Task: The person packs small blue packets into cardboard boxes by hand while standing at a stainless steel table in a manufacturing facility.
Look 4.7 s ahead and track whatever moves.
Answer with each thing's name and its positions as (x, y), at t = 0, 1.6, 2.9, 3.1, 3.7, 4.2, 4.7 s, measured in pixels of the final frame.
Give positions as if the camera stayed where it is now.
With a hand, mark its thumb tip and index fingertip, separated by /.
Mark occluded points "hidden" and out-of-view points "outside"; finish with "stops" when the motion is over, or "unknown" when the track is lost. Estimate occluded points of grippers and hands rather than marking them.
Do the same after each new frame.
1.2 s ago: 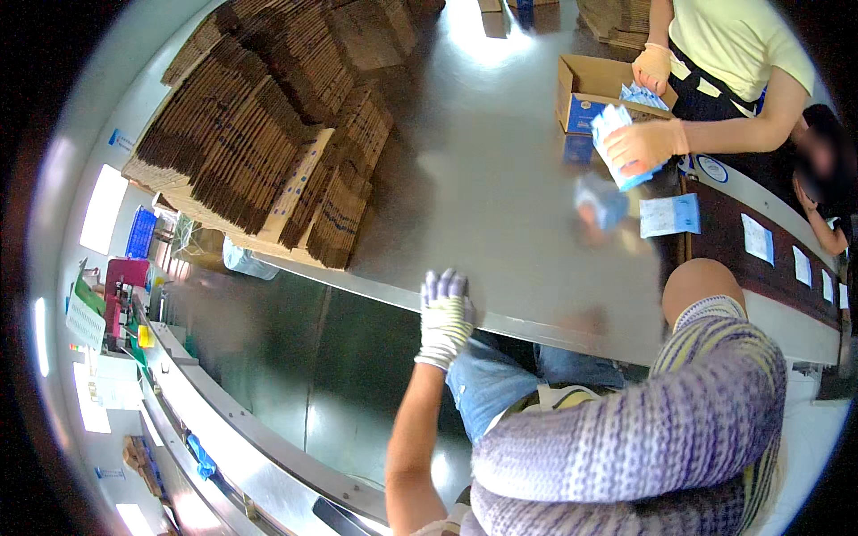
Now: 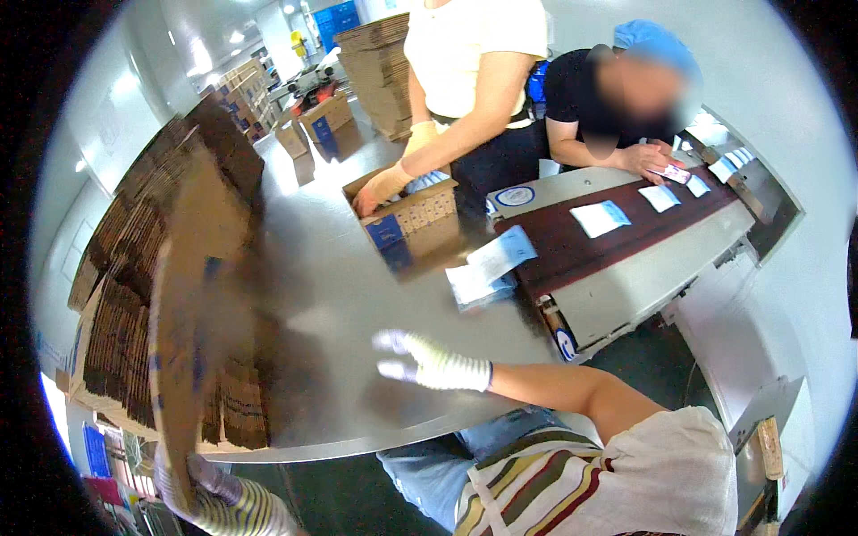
brown cardboard box with blue label: (190, 301) (343, 366) (334, 384) (351, 394) (365, 396) (343, 384) (341, 380)
bunch of blue and white packets: hidden hidden (484, 280) (484, 280) (484, 280) (484, 280) (489, 301)
left hand: (189, 446)/(164, 432) (329, 416)/(303, 402) (376, 426)/(376, 410) (385, 438)/(386, 422) (381, 479)/(375, 453) (397, 440)/(357, 400) (395, 437)/(375, 416)
right hand: (391, 370)/(386, 341) (380, 395)/(410, 367) (351, 407)/(338, 367) (358, 427)/(336, 397) (376, 430)/(374, 401) (391, 388)/(379, 362) (485, 313)/(482, 285)

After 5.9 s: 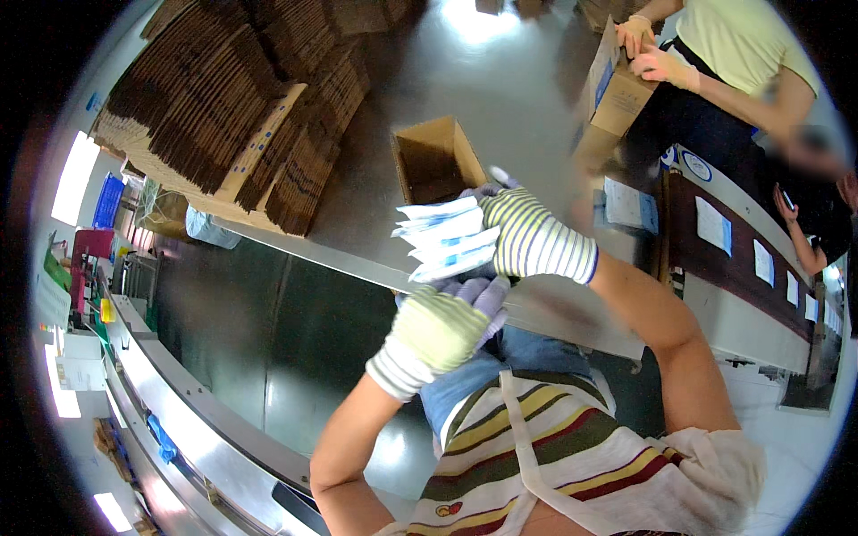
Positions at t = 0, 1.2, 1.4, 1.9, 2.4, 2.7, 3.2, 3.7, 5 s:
brown cardboard box with blue label: (440, 181) (423, 206) (442, 219) (434, 221) (427, 220) (428, 208) (441, 228) (414, 230) (433, 227)
bunch of blue and white packets: (449, 241) (455, 281) (456, 287) (453, 293) (459, 289) (475, 288) (457, 294) (441, 300) (450, 285)
bunch of blue and white packets: (627, 208) (627, 208) (627, 208) (612, 223) (588, 265) (539, 173) (411, 192) (422, 248) (446, 260)
left hand: (494, 303)/(498, 277) (449, 258)/(432, 257) (458, 264)/(449, 259) (454, 267)/(449, 263) (461, 269)/(450, 261) (484, 261)/(471, 255) (501, 265)/(493, 254) (425, 200)/(419, 195) (452, 237)/(436, 221)
right hand: (479, 266)/(463, 199) (468, 314)/(468, 278) (583, 197)/(584, 174) (614, 235)/(606, 196) (586, 264)/(575, 238) (518, 228)/(516, 163) (443, 229)/(431, 188) (469, 319)/(454, 260) (625, 224)/(627, 197)

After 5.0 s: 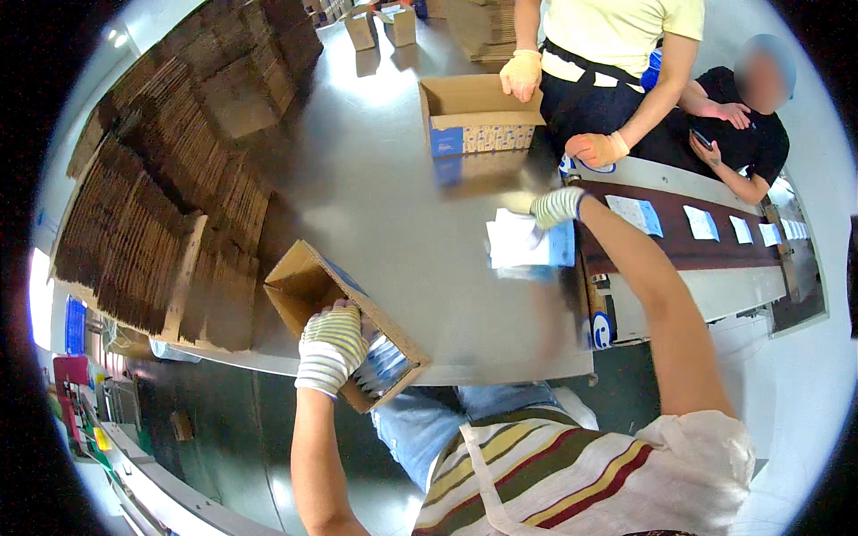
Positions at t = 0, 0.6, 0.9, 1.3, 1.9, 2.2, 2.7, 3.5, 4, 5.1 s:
brown cardboard box with blue label: (345, 323) (369, 300) (401, 311) (396, 298) (397, 277) (399, 290) (365, 37) stops
brown cardboard box with blue label: hidden hidden hidden hidden hidden hidden (67, 215) (67, 215) (71, 219) (342, 272)
bunch of blue and white packets: (379, 367) (396, 356) (416, 367) (414, 370) (388, 335) (386, 338) hidden hidden hidden hidden
bunch of blue and white packets: (367, 347) (368, 349) (367, 338) (365, 324) (363, 303) (356, 287) hidden hidden hidden hidden
bunch of blue and white packets: (531, 241) (395, 260) (290, 297) (322, 306) (347, 255) (340, 241) hidden hidden hidden hidden
left hand: (368, 324)/(353, 311) (382, 314)/(365, 303) (408, 325)/(386, 314) (406, 335)/(390, 322) (310, 347)/(316, 338) (370, 356)/(349, 333) (372, 349)/(356, 328) (150, 293)/(132, 260) (75, 247)/(66, 238) (239, 404)/(248, 391)
right hand: (539, 249)/(536, 221) (417, 273)/(395, 230) (335, 304)/(320, 245) (361, 331)/(331, 265) (406, 366)/(402, 353) (397, 373)/(404, 355) (346, 180)/(344, 139) (441, 347)/(432, 323) (436, 346)/(431, 324) (453, 234)/(444, 211)

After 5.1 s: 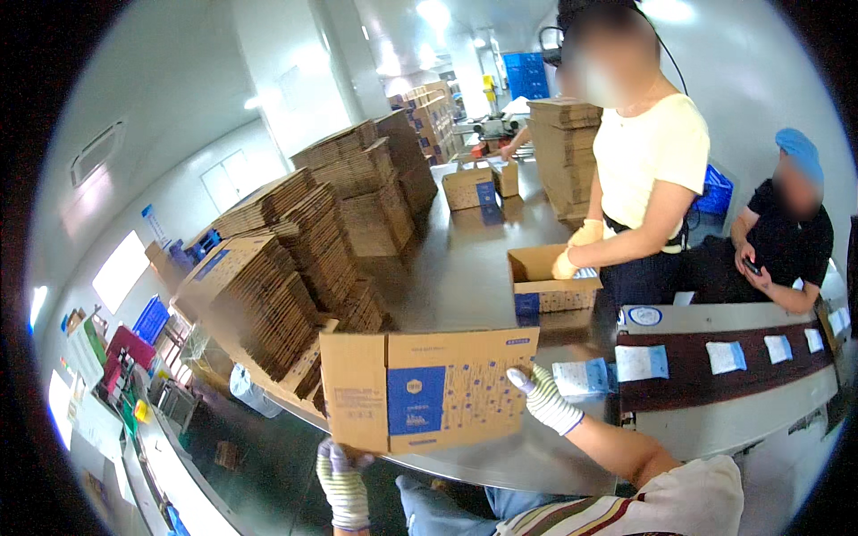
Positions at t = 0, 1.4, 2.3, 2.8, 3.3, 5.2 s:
brown cardboard box with blue label: (429, 389) (454, 427) (454, 416) (443, 416) (444, 409) (453, 421)
left hand: (335, 443)/(341, 440) (383, 418)/(373, 411) (409, 442)/(400, 404) (393, 425)/(374, 401) (446, 416)/(429, 436) (466, 468)/(479, 458)
right hand: (508, 377)/(508, 360) (532, 378)/(539, 362) (501, 399)/(505, 374) (489, 411)/(497, 404) (488, 406)/(495, 399) (436, 446)/(433, 424)

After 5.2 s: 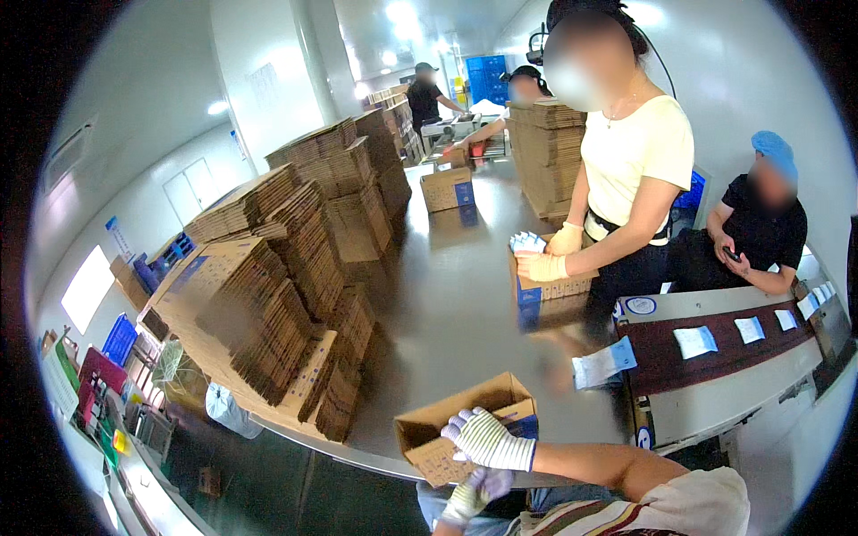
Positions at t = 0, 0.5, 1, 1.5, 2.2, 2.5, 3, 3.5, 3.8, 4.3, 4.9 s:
brown cardboard box with blue label: (465, 426) (460, 415) (432, 404) (438, 410) (436, 410) (426, 412) (438, 411) (451, 416) (445, 413) (436, 405) (435, 418)
bunch of blue and white packets: (602, 364) (602, 364) (602, 364) (602, 364) (590, 366) (549, 429) (459, 405) (452, 436) (463, 434) (471, 441) (480, 448)
left hand: (483, 473)/(491, 461) (467, 488)/(459, 461) (465, 467)/(463, 454) (473, 465)/(458, 426) (474, 465)/(456, 429) (471, 465)/(454, 434) (482, 463)/(474, 434) (419, 393)/(422, 387) (444, 413)/(434, 408) (468, 431)/(457, 439) (467, 443)/(453, 443)
right hand: (456, 455)/(450, 432) (456, 441)/(464, 432) (447, 434)/(443, 405) (543, 419)/(542, 401) (591, 371)/(581, 354) (538, 460)/(535, 435) (444, 401)/(425, 398) (454, 453)/(440, 410) (465, 453)/(458, 411) (465, 467)/(462, 461) (602, 352)/(595, 342)

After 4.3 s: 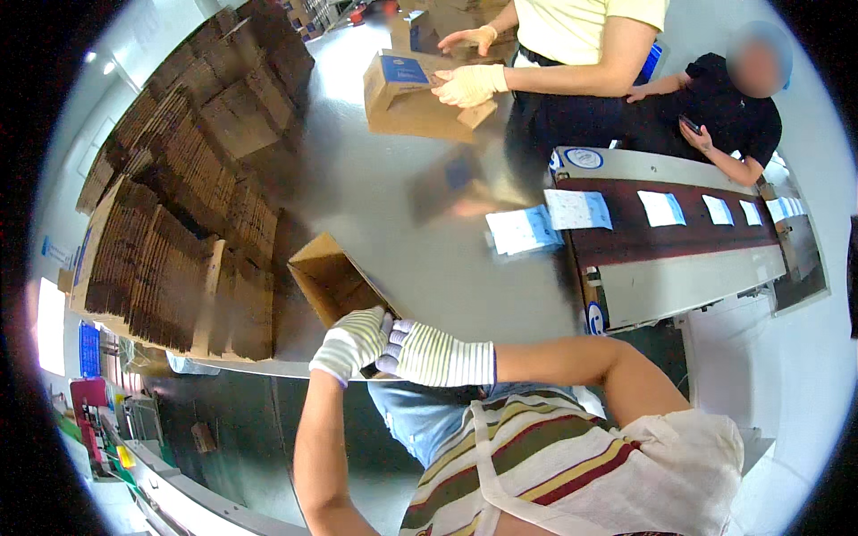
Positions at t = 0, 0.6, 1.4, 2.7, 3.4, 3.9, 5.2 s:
brown cardboard box with blue label: (346, 295) (350, 310) (352, 307) (349, 316) (354, 326) (355, 323) (374, 330)
bunch of blue and white packets: (381, 336) (395, 347) (403, 338) (382, 356) (387, 368) (391, 364) (404, 355)
bunch of blue and white packets: (523, 230) (520, 232) (461, 277) (368, 328) (375, 354) (378, 349) (406, 338)
bunch of blue and white packets: hidden hidden (518, 233) (518, 233) (518, 233) (526, 226) (293, 305)
left hand: (389, 319)/(381, 329) (391, 333)/(377, 334) (393, 328)/(384, 328) (367, 299)/(367, 298) (376, 329)/(362, 316) (379, 322)/(363, 310) (396, 314)/(382, 307)
right hand: (389, 367)/(386, 359) (540, 210)/(530, 198) (460, 305)/(445, 261) (389, 374)/(390, 367) (518, 209)/(513, 199) (535, 215)/(517, 198) (326, 301)/(314, 258)

